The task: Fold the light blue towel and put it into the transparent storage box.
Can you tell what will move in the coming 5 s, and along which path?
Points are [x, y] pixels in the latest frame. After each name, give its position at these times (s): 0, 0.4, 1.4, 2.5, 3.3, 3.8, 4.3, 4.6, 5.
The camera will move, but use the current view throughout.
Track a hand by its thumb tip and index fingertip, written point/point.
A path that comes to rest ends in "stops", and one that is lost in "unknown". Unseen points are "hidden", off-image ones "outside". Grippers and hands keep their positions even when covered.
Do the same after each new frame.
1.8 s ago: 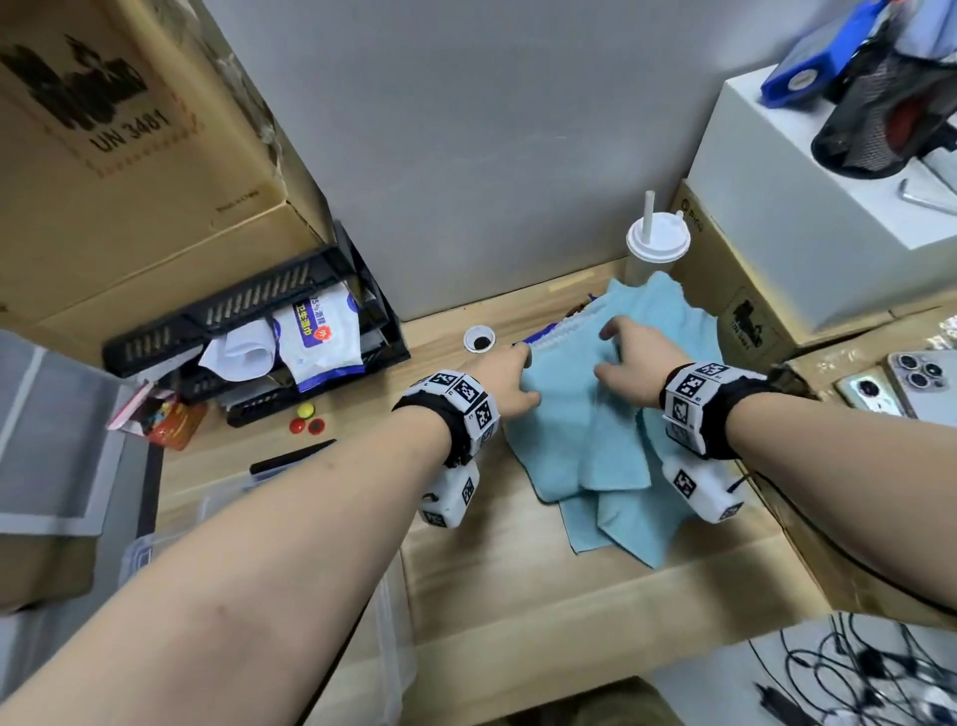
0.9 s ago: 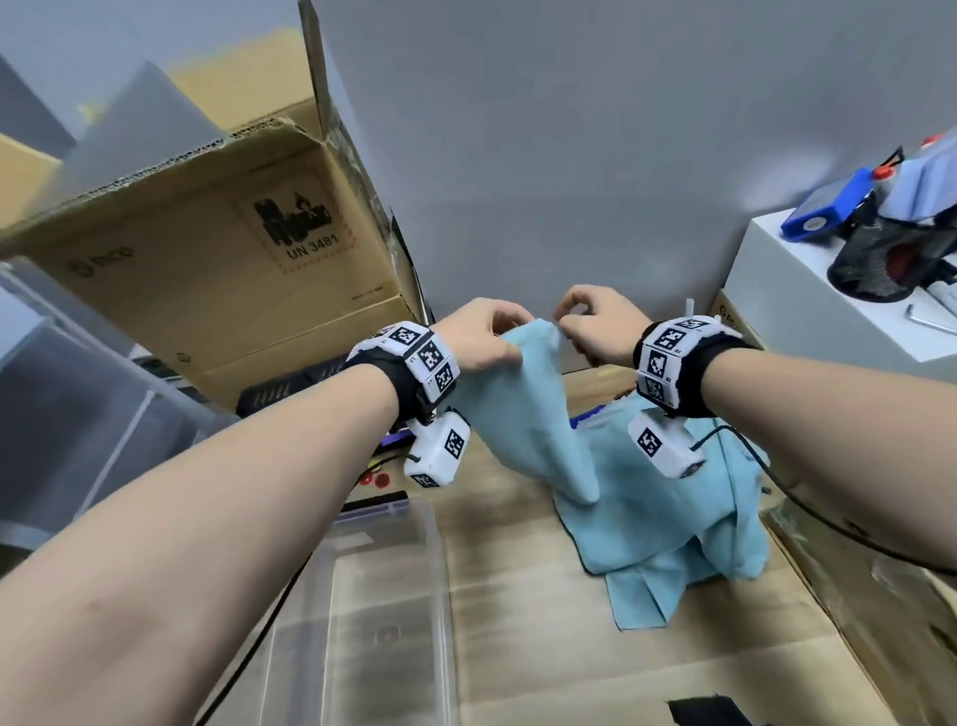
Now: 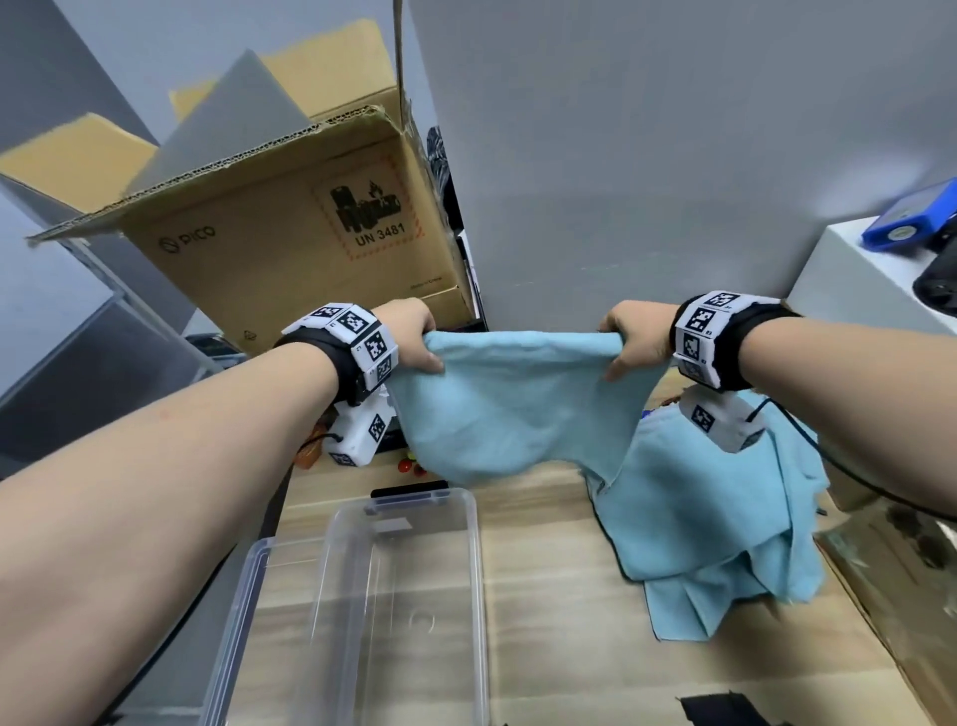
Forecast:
light blue towel: [520, 401] [539, 396] [538, 393] [540, 404] [545, 426] [547, 424] [523, 410] [527, 411] [524, 420]
left hand: [441, 367]/[424, 356] [459, 330]/[424, 350] [435, 359]/[418, 347] [515, 306]/[524, 342] [489, 351]/[472, 358] [511, 385]/[492, 387] [460, 347]/[459, 357] [468, 375]/[474, 363] [450, 372]/[468, 365]
right hand: [604, 379]/[608, 361] [587, 347]/[604, 348] [593, 295]/[641, 295] [521, 313]/[529, 324] [540, 344]/[529, 309] [554, 350]/[546, 353] [561, 342]/[545, 344] [555, 344]/[552, 343] [570, 339]/[567, 333]

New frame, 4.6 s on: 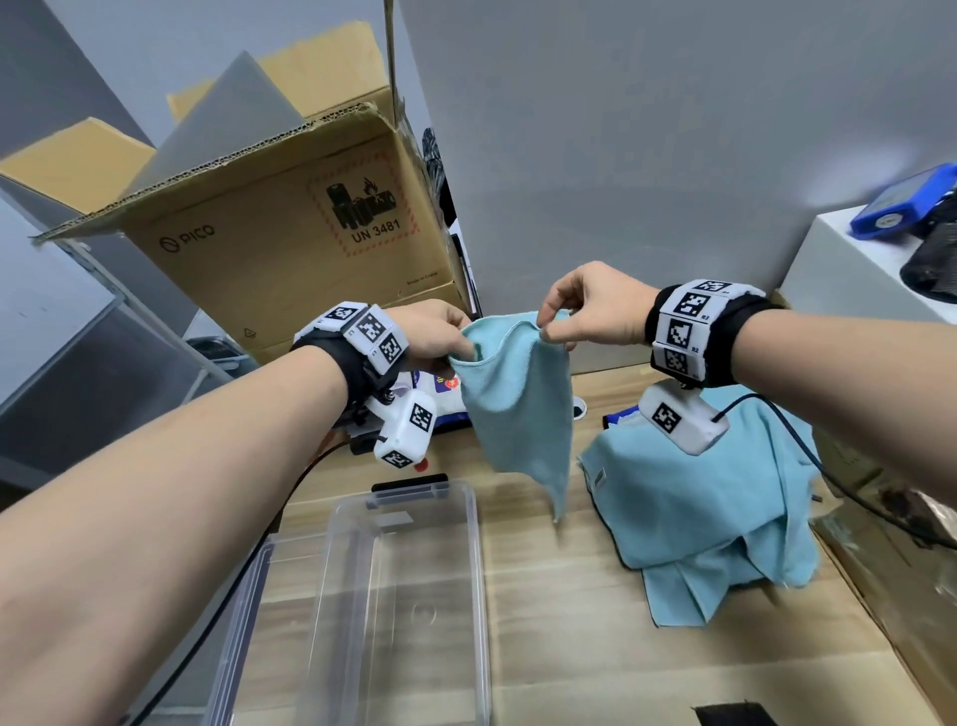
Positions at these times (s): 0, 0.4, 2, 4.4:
light blue towel: [522, 400] [519, 408] [543, 526] [551, 553]
left hand: [464, 366]/[469, 354] [446, 363]/[464, 356] [488, 458]/[488, 461] unknown
right hand: [548, 334]/[545, 333] [563, 329]/[560, 323] [575, 440]/[573, 438] [583, 600]/[599, 601]

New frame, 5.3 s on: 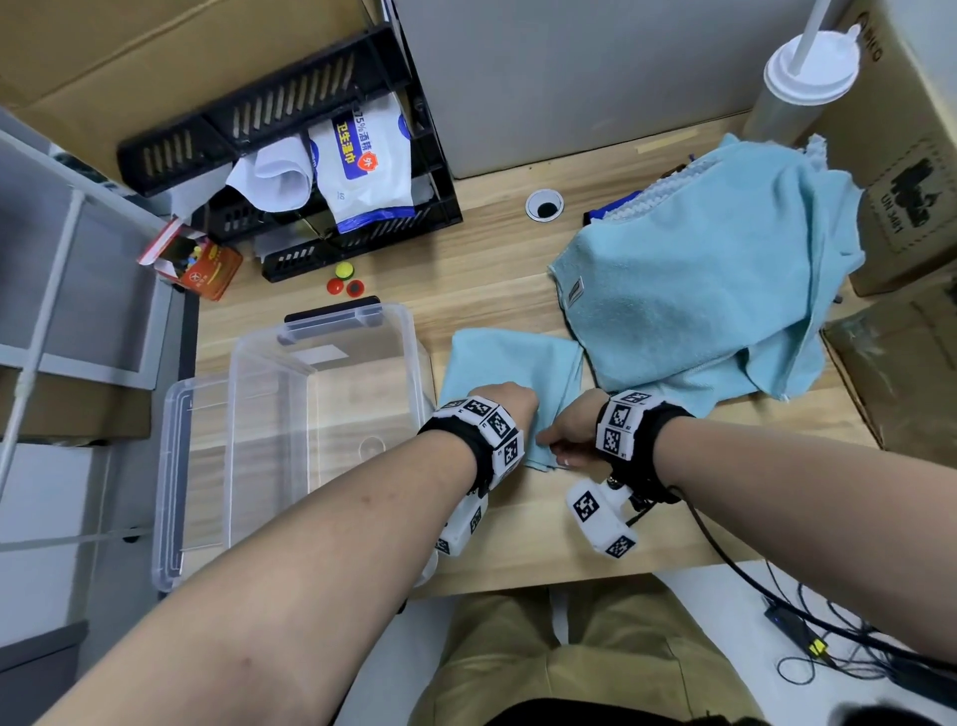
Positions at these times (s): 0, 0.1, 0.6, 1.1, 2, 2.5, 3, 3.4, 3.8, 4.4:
light blue towel: [517, 380] [519, 380] [507, 375] [506, 372] [521, 385] [530, 409] [535, 416] [539, 417] [538, 396] [549, 416]
left hand: [506, 452]/[512, 431] [507, 445]/[514, 430] [507, 426]/[507, 425] [505, 424]/[509, 423] [475, 432]/[481, 437] [471, 463]/[480, 460] [486, 373]/[481, 338] [484, 381]/[489, 383] [479, 388]/[489, 369] [520, 451]/[507, 434]
right hand: [542, 444]/[557, 445] [533, 446]/[555, 448] [532, 428]/[545, 431] [531, 442]/[555, 428] [571, 431]/[581, 421] [583, 456]/[603, 434] [557, 387]/[537, 333] [569, 375]/[560, 364] [582, 365]/[569, 351] [585, 453]/[564, 399]

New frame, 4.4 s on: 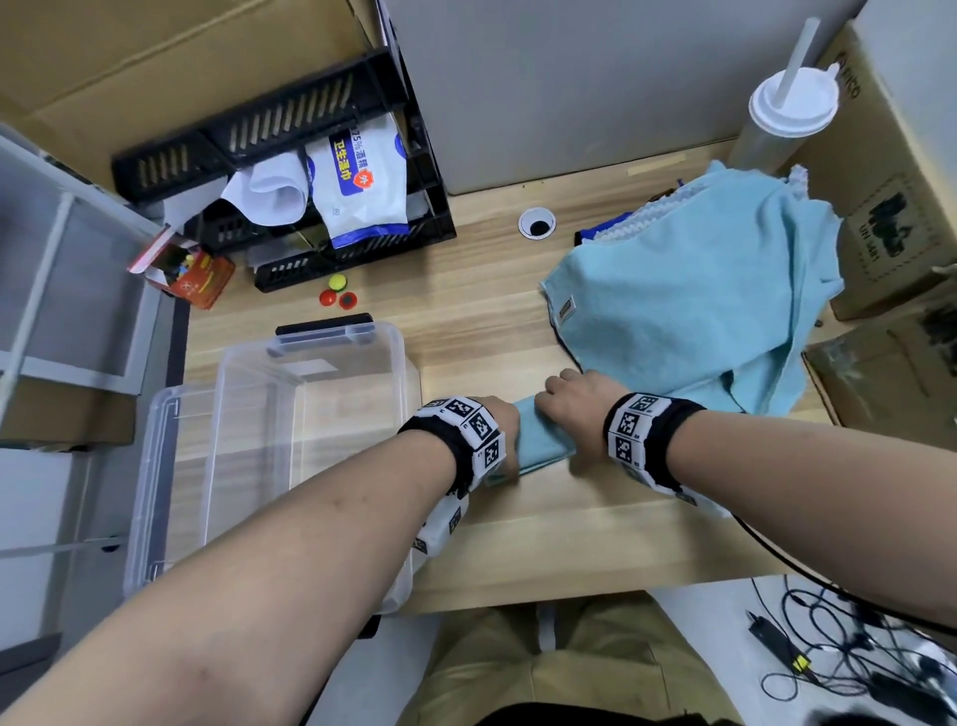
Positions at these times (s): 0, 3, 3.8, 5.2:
light blue towel: [538, 434] [331, 549] stops
light blue towel: [688, 284] [688, 284] [644, 315] [498, 264]
left hand: [509, 467]/[496, 450] [306, 480]/[320, 481] [509, 277]/[494, 270] [412, 108]/[490, 85]
right hand: [573, 470]/[553, 416] [405, 509]/[386, 493] [655, 249]/[663, 242] [525, 162]/[503, 120]

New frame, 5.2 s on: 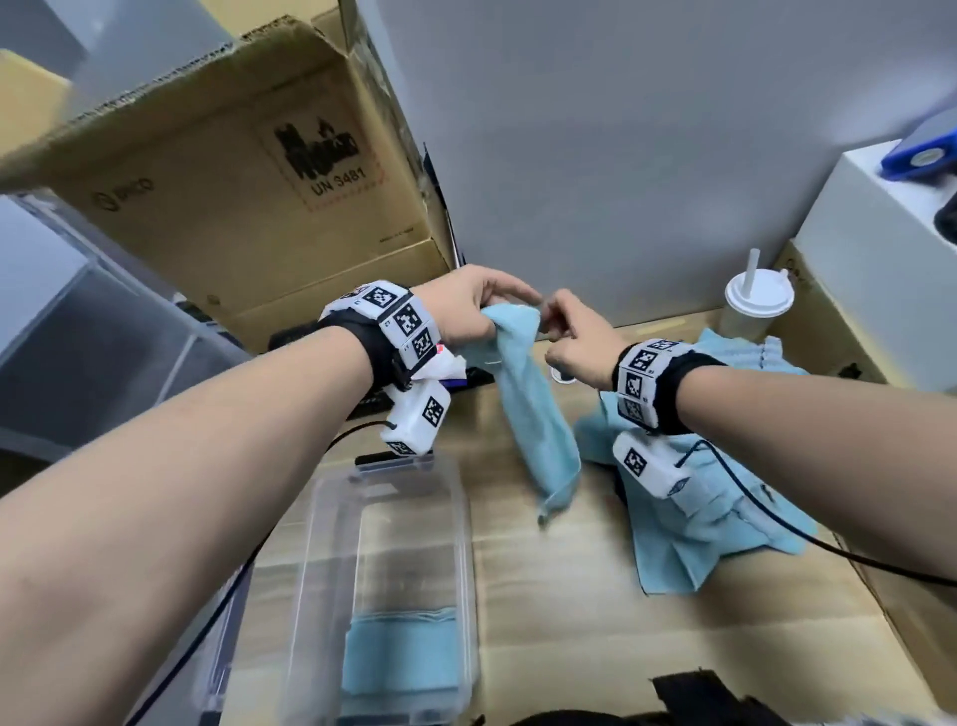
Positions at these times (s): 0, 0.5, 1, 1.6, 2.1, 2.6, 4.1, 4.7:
light blue towel: [534, 404] [488, 400] [511, 359] [534, 393] [513, 387] [531, 387] [535, 386] [520, 362]
left hand: [481, 329]/[530, 313] [404, 345]/[419, 342] [416, 352]/[388, 343] [504, 296]/[506, 333] [503, 300]/[520, 334] [466, 337]/[500, 302] [483, 315]/[460, 348] [467, 321]/[435, 318]
right hand: [553, 354]/[538, 328] [531, 372]/[541, 361] [620, 305]/[623, 305] [511, 323]/[509, 315] [493, 325]/[510, 333] [521, 317]/[525, 323] [548, 281]/[552, 284] [558, 273]/[569, 280]

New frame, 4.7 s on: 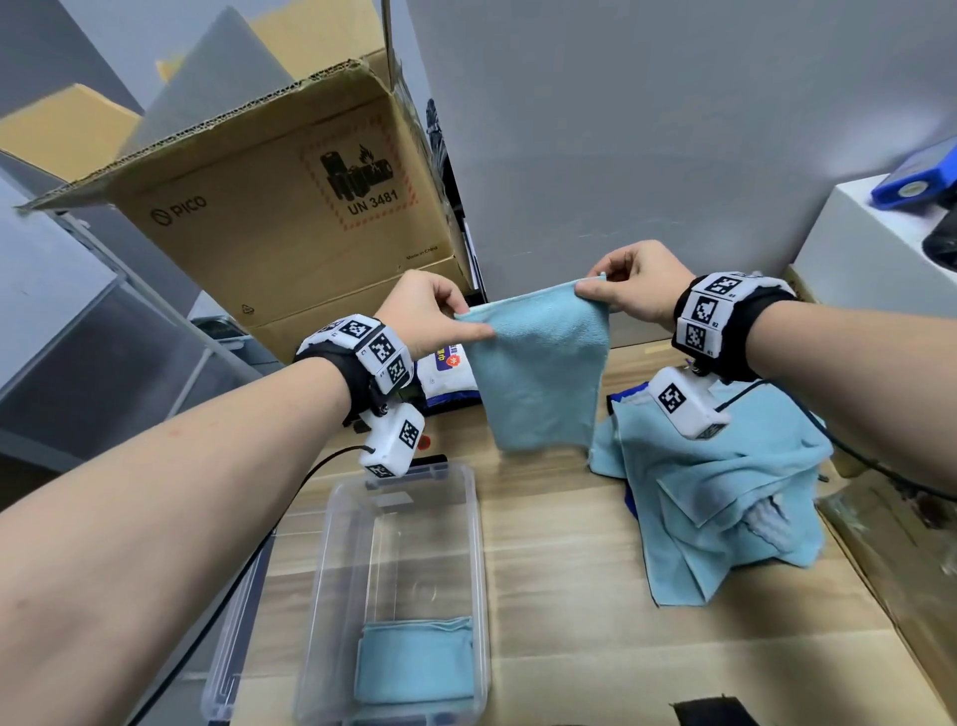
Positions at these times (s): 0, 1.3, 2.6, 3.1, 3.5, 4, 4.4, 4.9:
light blue towel: [540, 368] [534, 369] [565, 529] [561, 525] [561, 527] [558, 534] [560, 534] [571, 543]
left hand: [491, 329]/[461, 326] [467, 340]/[463, 342] [507, 477]/[513, 457] [517, 558]/[512, 560] unknown
right hand: [575, 287]/[585, 294] [592, 299]/[581, 283] [597, 470]/[580, 457] [602, 546]/[599, 533] [606, 543]/[604, 525] [609, 588]/[593, 542] [618, 558]/[599, 553] [606, 572]/[600, 547]

